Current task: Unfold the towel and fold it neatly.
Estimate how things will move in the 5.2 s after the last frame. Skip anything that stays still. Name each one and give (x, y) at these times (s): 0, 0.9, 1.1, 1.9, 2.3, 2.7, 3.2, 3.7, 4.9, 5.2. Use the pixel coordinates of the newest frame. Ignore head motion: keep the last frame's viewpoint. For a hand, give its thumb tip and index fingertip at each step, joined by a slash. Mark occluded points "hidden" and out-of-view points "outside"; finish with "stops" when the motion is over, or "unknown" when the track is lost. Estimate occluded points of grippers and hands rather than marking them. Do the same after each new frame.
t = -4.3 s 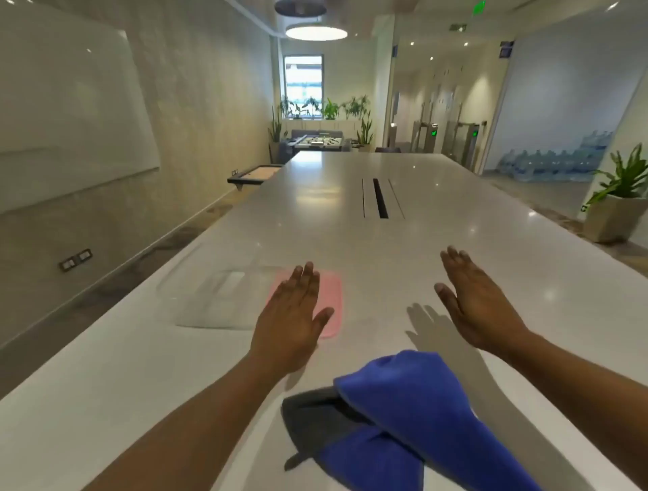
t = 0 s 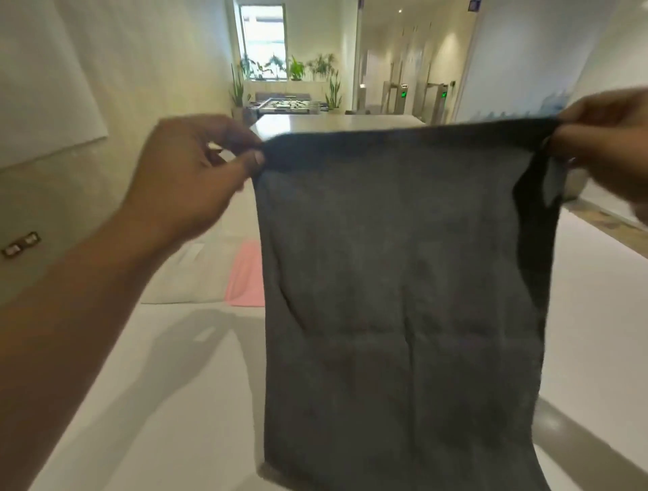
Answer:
blue and grey towel: (405, 324) (389, 364) (391, 386) (385, 404) (389, 404) (386, 403) (392, 405) (387, 403) (367, 322) (380, 343)
left hand: (266, 157)/(273, 144) (281, 320)/(288, 315) (270, 374)/(279, 370) (315, 451)/(305, 429) (365, 374)/(354, 330) (365, 377)/(345, 328) (376, 369)/(355, 324) (395, 335)/(380, 336) (319, 241)/(338, 252) (313, 249)/(337, 256)
right hand: (553, 155)/(541, 151) (504, 319)/(504, 308) (514, 368)/(511, 349) (495, 428)/(490, 393) (362, 379)/(366, 336) (407, 370)/(422, 324) (427, 366)/(446, 324) (452, 359)/(459, 332) (424, 328)/(389, 342) (433, 323)/(410, 319)

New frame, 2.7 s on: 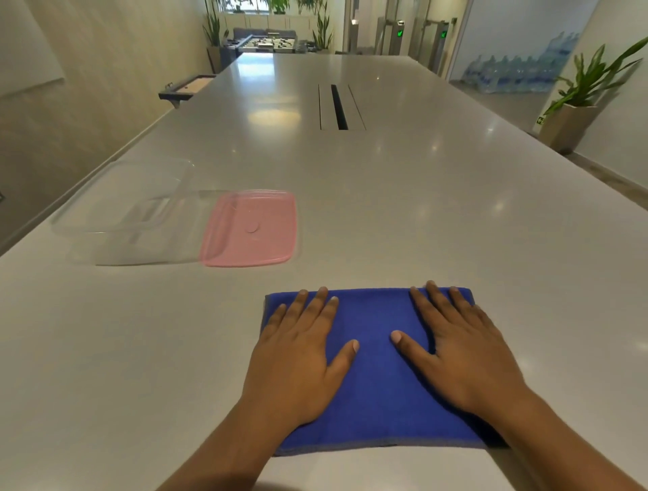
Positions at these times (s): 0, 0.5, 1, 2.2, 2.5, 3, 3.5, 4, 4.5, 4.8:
blue and grey towel: (377, 364) (382, 365) (377, 363) (357, 282) (372, 306) (379, 273) (377, 277) (367, 281) (360, 340) (350, 338)
left hand: (354, 339)/(333, 287) (366, 330)/(344, 282) (387, 293)/(371, 295) (300, 185)/(324, 201) (292, 196)/(323, 205) (305, 230)/(283, 194) (304, 254)/(294, 227) (282, 223)/(280, 214) (325, 310)/(313, 276) (341, 332)/(326, 282)
right hand: (400, 330)/(416, 281) (421, 326)/(441, 280) (447, 318)/(456, 290) (423, 288)/(381, 302) (435, 282)/(407, 277) (462, 248)/(445, 231) (454, 245)/(442, 224) (419, 285)/(435, 195) (392, 311)/(401, 267) (333, 323)/(338, 279)

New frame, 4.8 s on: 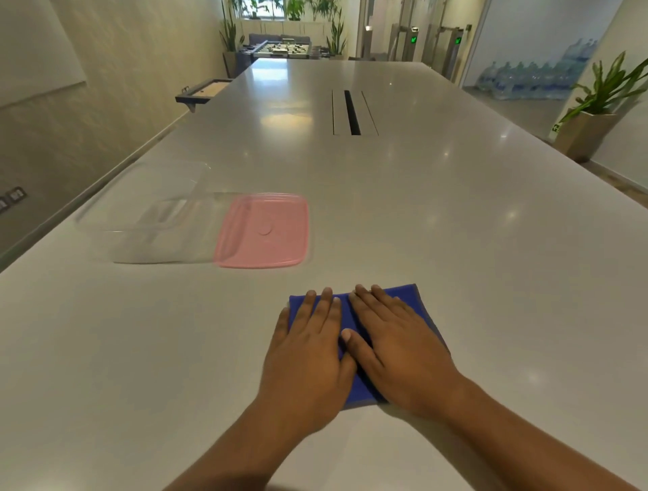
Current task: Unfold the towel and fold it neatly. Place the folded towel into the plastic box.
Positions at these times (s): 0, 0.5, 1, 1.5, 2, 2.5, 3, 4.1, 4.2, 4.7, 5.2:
blue and grey towel: (359, 344) (360, 348) (354, 347) (345, 324) (178, 290) (85, 259) (116, 169) (154, 213) (149, 217) (165, 223) (172, 230)
left hand: (351, 337)/(337, 287) (359, 345)/(314, 285) (339, 313)/(293, 272) (314, 280)/(333, 275) (120, 267)/(157, 238) outside (74, 176)/(71, 171) (52, 192)/(77, 225) (43, 212)/(82, 240) (65, 224)/(94, 247) (65, 226)/(97, 245)
right hand: (344, 328)/(349, 285) (367, 328)/(386, 279) (366, 328)/(384, 279) (363, 322)/(401, 257) (216, 321)/(263, 253) (159, 275)/(150, 215) (154, 167)/(128, 142) (154, 198)/(165, 182) (136, 211)/(148, 193) (160, 251)/(146, 211) (147, 247)/(151, 202)

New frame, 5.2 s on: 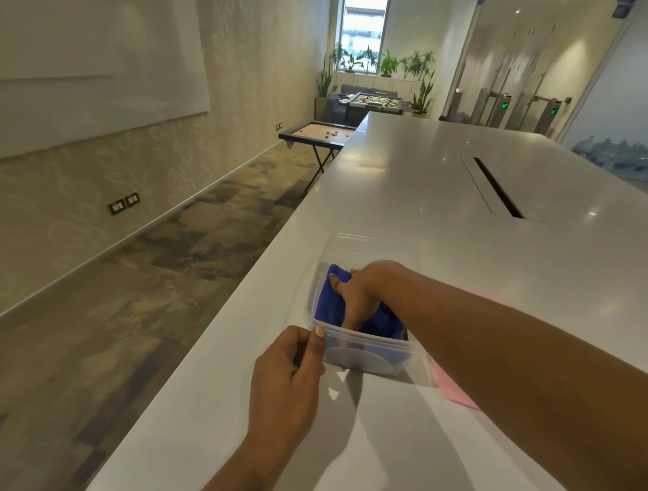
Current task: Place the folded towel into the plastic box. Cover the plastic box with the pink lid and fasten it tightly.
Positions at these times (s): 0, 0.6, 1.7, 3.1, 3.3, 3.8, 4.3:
pink plastic lid: (458, 373) (458, 373) (495, 314) (383, 279) (376, 279) stops
left hand: (316, 328)/(327, 346) (309, 327)/(320, 345) (310, 337)/(319, 350) (314, 336)/(319, 351) (313, 337)/(317, 353) (317, 334)/(320, 347) (321, 330)/(297, 315)
right hand: (341, 336)/(333, 271) (322, 295)/(339, 273) (475, 358)/(470, 360) (421, 329)/(408, 317) (412, 330)/(400, 327) (420, 325)/(423, 346) (389, 290)/(417, 276)

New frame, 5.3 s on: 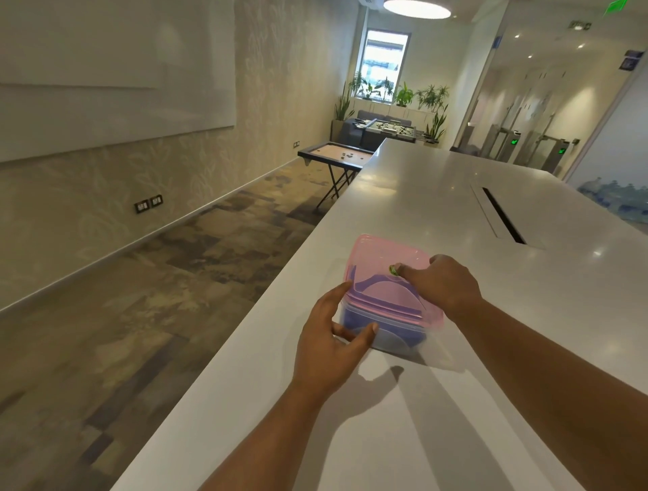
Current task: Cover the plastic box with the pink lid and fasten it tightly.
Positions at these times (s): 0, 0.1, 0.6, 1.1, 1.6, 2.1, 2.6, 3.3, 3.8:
pink plastic lid: (393, 277) (393, 277) (392, 280) (388, 283) (390, 285) (397, 291) (397, 291) (394, 282) (394, 285)
left hand: (379, 321)/(353, 280) (380, 322)/(355, 283) (375, 322)/(353, 287) (378, 320)/(355, 285) (379, 323)/(356, 286) (380, 326)/(361, 293) (380, 328)/(355, 288) stops
right hand: (393, 264)/(423, 273) (395, 264)/(423, 271) (396, 266)/(423, 265) (347, 252)/(361, 231) (341, 253)/(357, 235) (350, 232)/(361, 237) (351, 252)/(354, 257) (372, 272)/(377, 253) (385, 283)/(387, 264)

